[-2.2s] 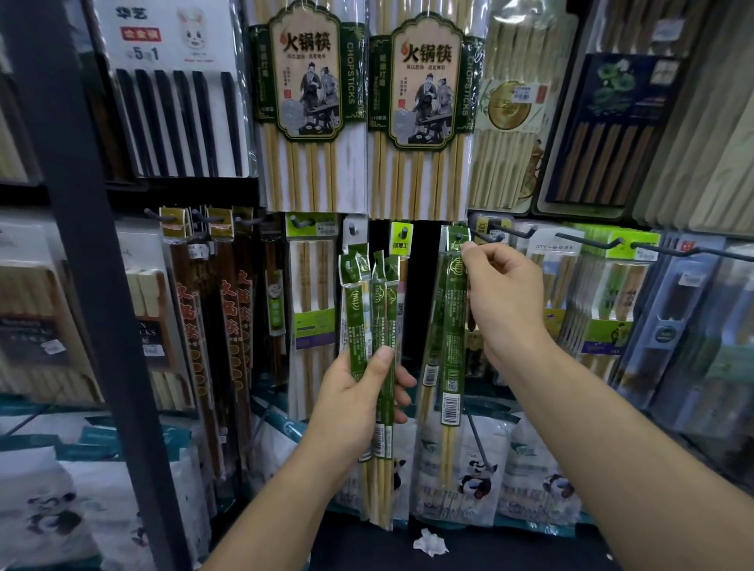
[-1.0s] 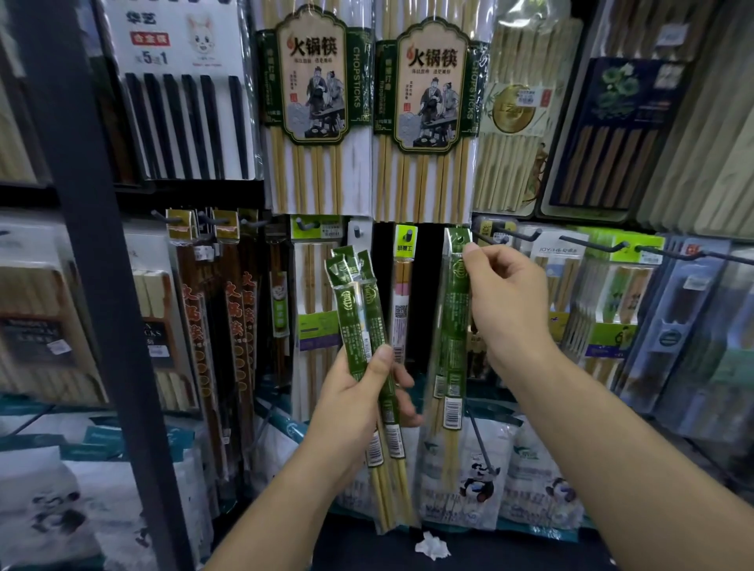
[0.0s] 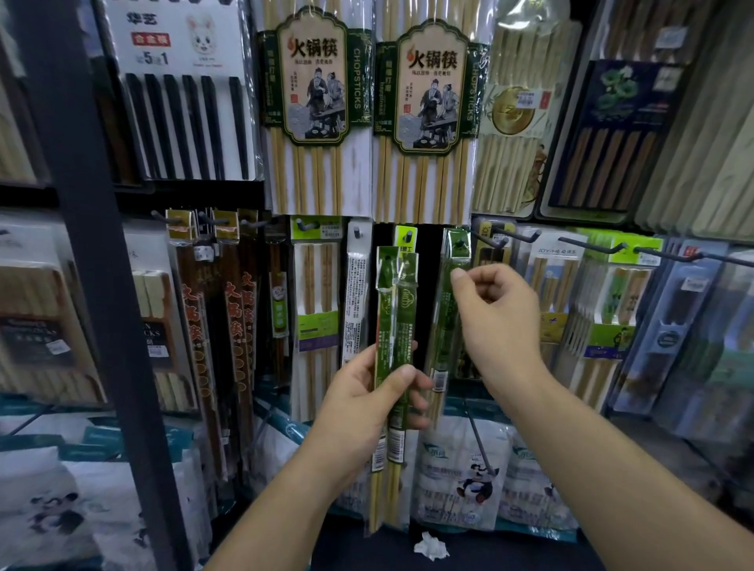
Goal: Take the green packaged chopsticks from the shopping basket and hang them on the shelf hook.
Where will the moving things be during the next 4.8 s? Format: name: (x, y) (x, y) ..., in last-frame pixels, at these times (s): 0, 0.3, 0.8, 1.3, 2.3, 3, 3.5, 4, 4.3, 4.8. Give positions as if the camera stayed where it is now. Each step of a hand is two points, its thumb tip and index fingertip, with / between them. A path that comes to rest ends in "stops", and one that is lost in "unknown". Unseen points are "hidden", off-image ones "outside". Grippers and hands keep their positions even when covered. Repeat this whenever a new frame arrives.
green packaged chopsticks: (401, 394) (408, 394) (453, 365) (455, 350) (443, 339) hidden hidden hidden hidden hidden
green packaged chopsticks: (381, 389) (384, 388) (373, 399) (373, 397) (404, 386) (443, 345) (444, 330) hidden hidden hidden
blue-patterned chopstick pack with green tab: hidden hidden hidden hidden (383, 386) (382, 390) (385, 384) (438, 360) (447, 350) (457, 328)
left hand: (412, 369)/(419, 357) (415, 370)/(427, 356) (393, 361)/(405, 365) (395, 363)/(407, 365) (395, 351)/(419, 360) (393, 354)/(421, 363) (398, 350)/(426, 351) (443, 326)/(460, 326) (447, 329)/(456, 325) (437, 310)/(436, 307)
right hand: (458, 267)/(459, 281) (426, 280)/(419, 292) (472, 241)/(469, 279) (465, 247)/(461, 279) (441, 262)/(433, 281) (474, 244)/(467, 274) (471, 267)/(460, 286) (475, 245)/(466, 266) (477, 242)/(466, 270) (471, 262)/(475, 269)

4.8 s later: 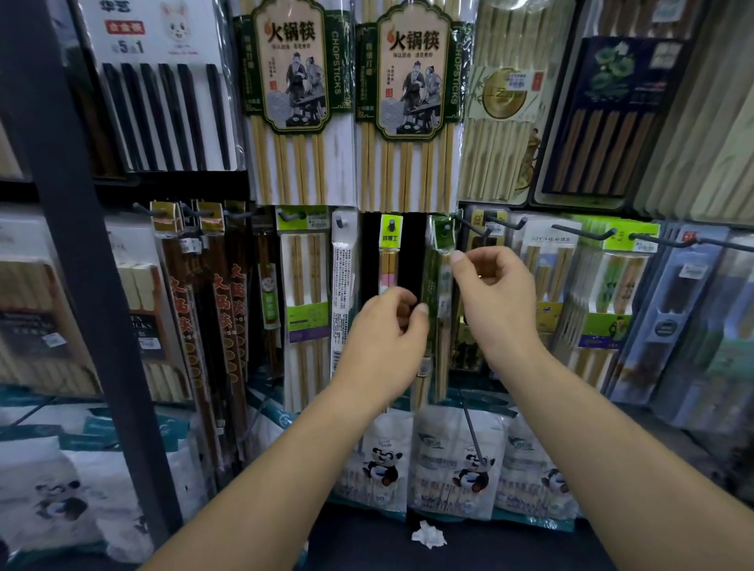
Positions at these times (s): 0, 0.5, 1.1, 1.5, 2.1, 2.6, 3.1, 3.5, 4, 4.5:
blue-patterned chopstick pack with green tab: (443, 318) (431, 328) (428, 300) stops
left hand: (422, 300)/(423, 297) (439, 253)/(423, 237) (434, 251)/(414, 246) (423, 386)/(428, 371) outside outside outside outside outside outside
right hand: (457, 250)/(461, 257) (443, 289)/(449, 258) (430, 289)/(438, 265) (452, 397)/(442, 397) outside outside outside outside outside outside

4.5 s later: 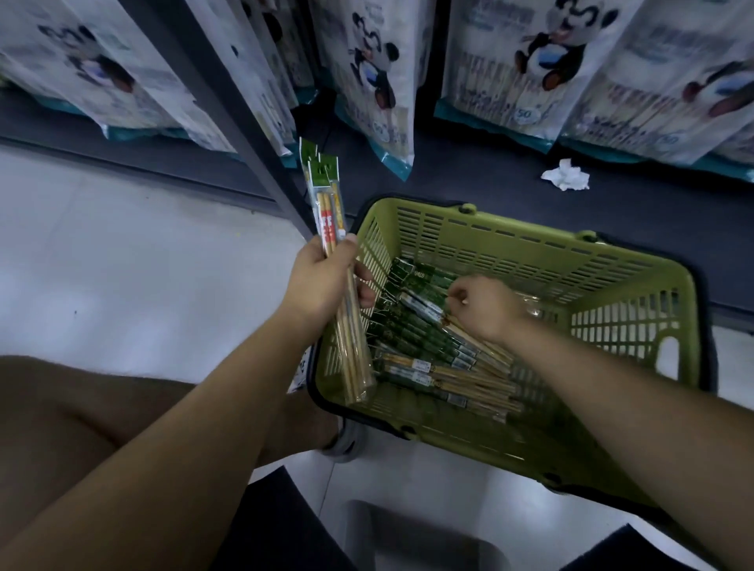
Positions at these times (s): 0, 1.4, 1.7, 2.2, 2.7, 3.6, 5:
green packaged chopsticks: hidden hidden (452, 280) (461, 245) hidden hidden hidden
blue-patterned chopstick pack with green tab: hidden (470, 300) (432, 280) (451, 235) outside hidden hidden
orange-patterned chopstick pack with green tab: (352, 280) (357, 279) (362, 270) (429, 243) outside hidden hidden
red-patterned chopstick pack with green tab: (339, 285) (345, 282) (351, 273) (412, 251) outside hidden hidden
left hand: (352, 238)/(351, 251) (369, 245)/(358, 248) (375, 244)/(374, 251) (444, 183)/(454, 180) unknown
right hand: (448, 299)/(449, 298) (463, 292)/(466, 300) (439, 284)/(441, 293) (441, 240)/(466, 228) unknown

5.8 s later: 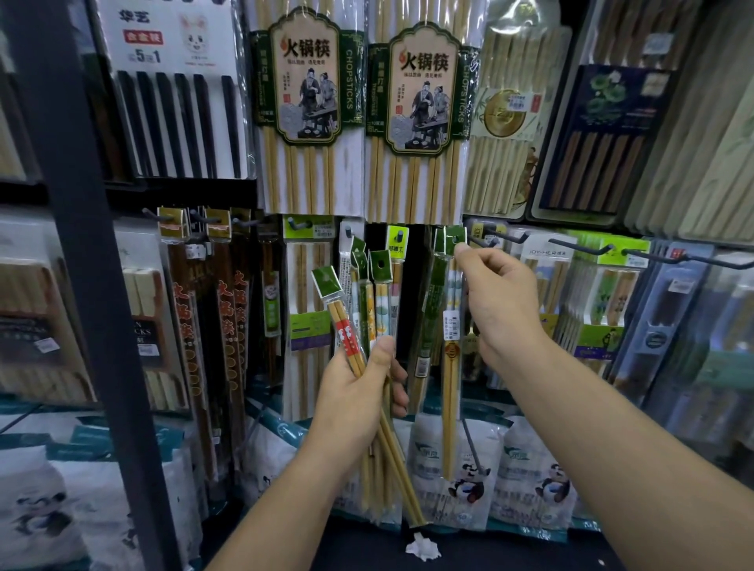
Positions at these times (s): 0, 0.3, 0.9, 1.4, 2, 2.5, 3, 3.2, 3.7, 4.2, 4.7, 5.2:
blue-patterned chopstick pack with green tab: (451, 351) (448, 347) (445, 343) (428, 323) (428, 323) (428, 323) hidden hidden hidden hidden hidden hidden
blue-patterned chopstick pack with green tab: (385, 377) (382, 381) (380, 384) (387, 385) (441, 352) (438, 348) (425, 331) (425, 331) (425, 331) (425, 331) (425, 331) hidden
orange-patterned chopstick pack with green tab: (373, 377) (370, 381) (369, 384) (376, 385) (375, 396) (374, 402) (384, 396) (388, 394) (397, 394) (442, 348) (439, 345) (431, 330)
green packaged chopsticks: hidden hidden hidden hidden (363, 378) hidden hidden hidden hidden (377, 399) (381, 396) (384, 394)
left hand: (390, 338)/(395, 358) (384, 340)/(391, 356) (388, 342)/(393, 354) (396, 347)/(398, 344) (384, 348)/(394, 368) (389, 354)/(385, 365) (391, 347)/(397, 354) (399, 350)/(401, 355) (401, 349)/(408, 348) (379, 347)/(394, 345) (385, 350)/(395, 345) (391, 353)/(395, 353)
right hand: (461, 245)/(453, 273) (457, 246)/(452, 274) (454, 250)/(448, 281) (418, 277)/(407, 290) (463, 248)/(461, 273) (461, 246)/(456, 275) (452, 252)/(450, 274) (441, 263)/(432, 281) (417, 289)/(412, 305) (460, 246)/(454, 273) (456, 250)/(449, 276) (428, 282)/(413, 298)

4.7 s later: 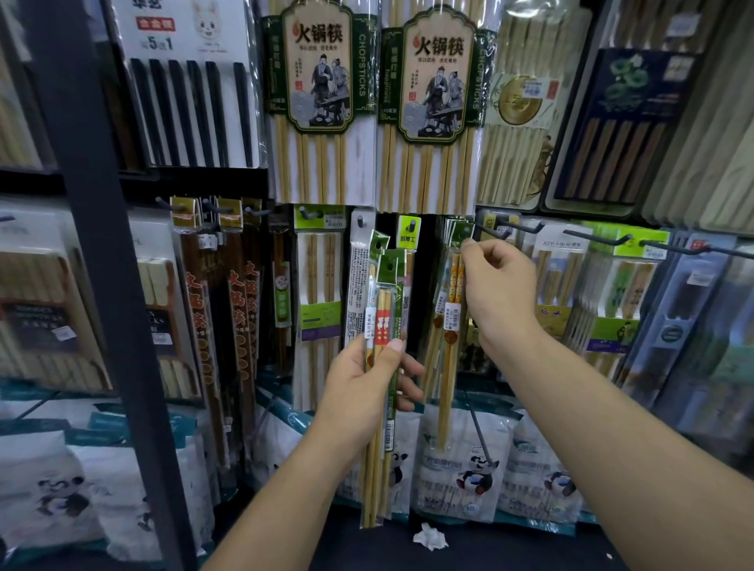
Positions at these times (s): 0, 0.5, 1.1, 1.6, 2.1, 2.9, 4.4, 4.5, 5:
orange-patterned chopstick pack with green tab: (451, 336) (443, 320) (443, 320) hidden hidden hidden hidden hidden hidden
green packaged chopsticks: (392, 386) (395, 383) (411, 384) (452, 340) (453, 341) (446, 330) hidden hidden hidden
red-patterned chopstick pack with green tab: (378, 389) (380, 384) (388, 387) (375, 382) (387, 377) (417, 360) hidden hidden hidden
light-blue chopstick pack with green tab: (369, 365) (372, 364) (379, 366) (365, 364) (373, 359) (388, 357) (447, 353) (452, 350) (453, 341)
left hand: (396, 340)/(407, 335) (402, 343)/(406, 343) (410, 341)/(422, 342) (382, 330)/(387, 347) (389, 335)/(404, 343) (403, 340)/(422, 342) (448, 343)/(464, 336) (457, 343)/(461, 332) (455, 331)/(456, 318)
right hand: (469, 240)/(461, 267) (440, 272)/(425, 288) (434, 275)/(425, 293) (474, 236)/(462, 260) (471, 239)/(473, 275) (444, 261)/(434, 275) (469, 252)/(456, 271) (472, 246)/(457, 265) (472, 231)/(458, 256)

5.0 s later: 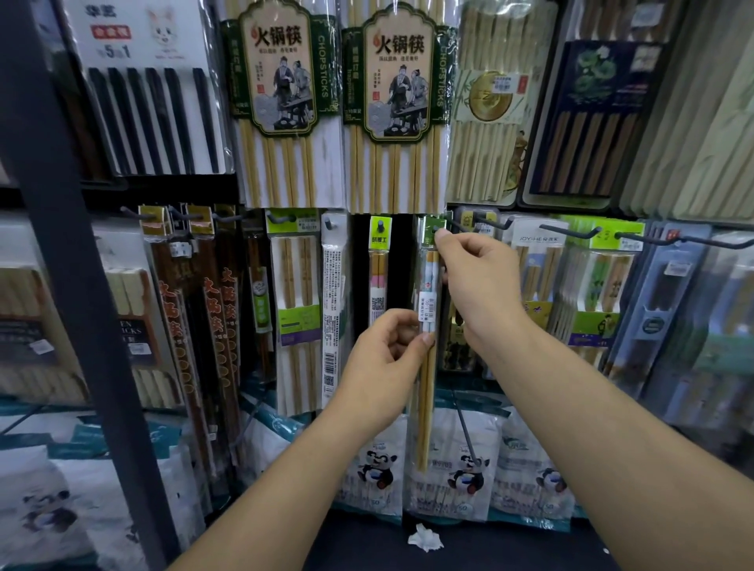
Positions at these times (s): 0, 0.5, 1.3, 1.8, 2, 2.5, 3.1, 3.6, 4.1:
light-blue chopstick pack with green tab: (426, 341) (423, 320) (422, 307) (418, 311) (418, 311) hidden hidden hidden hidden
left hand: (428, 331)/(428, 319) (415, 301)/(409, 294) (425, 257)/(410, 253) (423, 321)/(402, 312) (393, 449)/(400, 446) outside outside outside outside
right hand: (442, 230)/(430, 255) (443, 276)/(451, 280) (421, 292)/(427, 264) (434, 361)/(433, 338) (421, 456)/(417, 452) outside outside outside outside

